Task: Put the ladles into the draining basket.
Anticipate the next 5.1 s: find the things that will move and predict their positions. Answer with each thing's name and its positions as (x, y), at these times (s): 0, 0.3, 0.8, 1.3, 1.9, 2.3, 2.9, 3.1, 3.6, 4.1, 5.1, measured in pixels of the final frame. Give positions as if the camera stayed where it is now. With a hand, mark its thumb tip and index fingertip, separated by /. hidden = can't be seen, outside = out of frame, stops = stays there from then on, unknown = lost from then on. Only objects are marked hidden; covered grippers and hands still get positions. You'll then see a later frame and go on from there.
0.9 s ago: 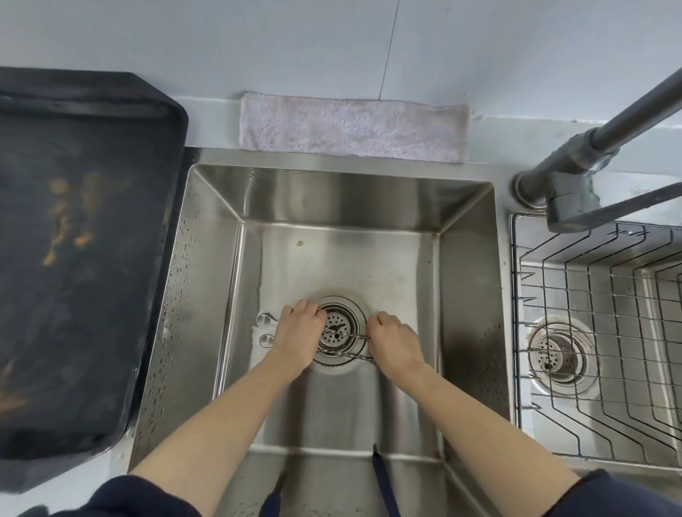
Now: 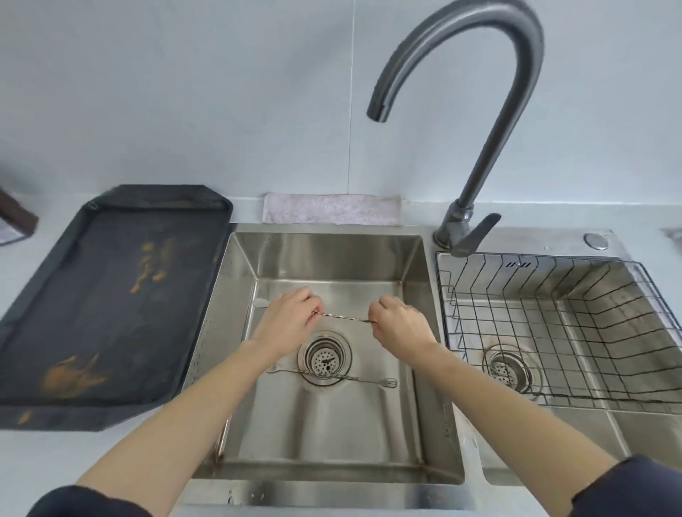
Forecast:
long twisted-handle metal spoon: (330, 316) (359, 303) (477, 317) (558, 325) (536, 323) (522, 327) stops
left hand: (319, 310)/(320, 309) (352, 296)/(352, 293) (465, 311)/(463, 306) (538, 317)/(537, 313) (515, 321)/(518, 311) (501, 330)/(501, 316) (497, 333)/(498, 318) (497, 331)/(498, 317) (504, 314)/(504, 293) (439, 322)/(441, 295) (320, 356)/(325, 335)
right hand: (382, 316)/(375, 312) (422, 305)/(411, 300) (539, 313)/(524, 307) (615, 318)/(599, 315) (579, 322)/(568, 319) (565, 325)/(556, 324) (565, 329)/(554, 325) (566, 329)/(554, 323) (575, 326)/(558, 309) (513, 329)/(501, 312) (383, 356)/(378, 345)

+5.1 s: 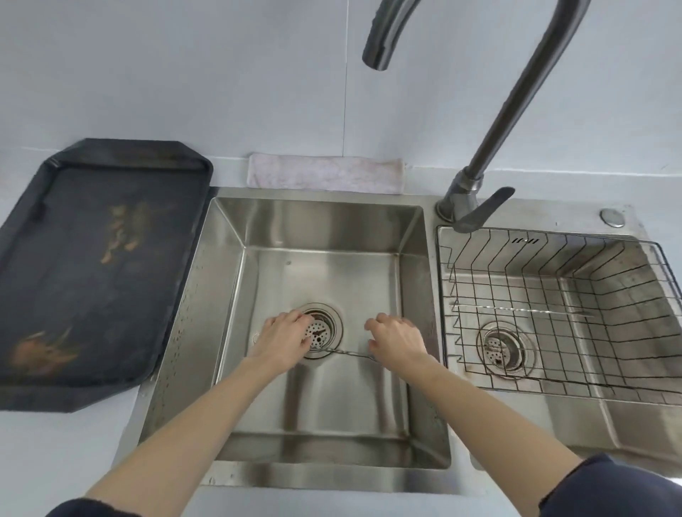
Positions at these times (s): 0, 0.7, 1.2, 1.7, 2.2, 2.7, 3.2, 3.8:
long twisted-handle metal spoon: (324, 350) (321, 349) (320, 350) (324, 328) (321, 312) (375, 319) (497, 321) (563, 320)
left hand: (309, 332)/(314, 310) (302, 345)/(307, 336) (301, 339)/(307, 338) (305, 315)/(311, 314) (300, 303)/(305, 302) (352, 315)/(355, 308) (494, 314)/(487, 308) (538, 319)/(534, 315)
right hand: (374, 334)/(369, 322) (367, 349)/(361, 342) (368, 350)/(360, 344) (378, 330)/(369, 326) (386, 317)/(377, 311) (451, 313)/(439, 304) (576, 322)/(559, 313) (623, 327)/(604, 323)

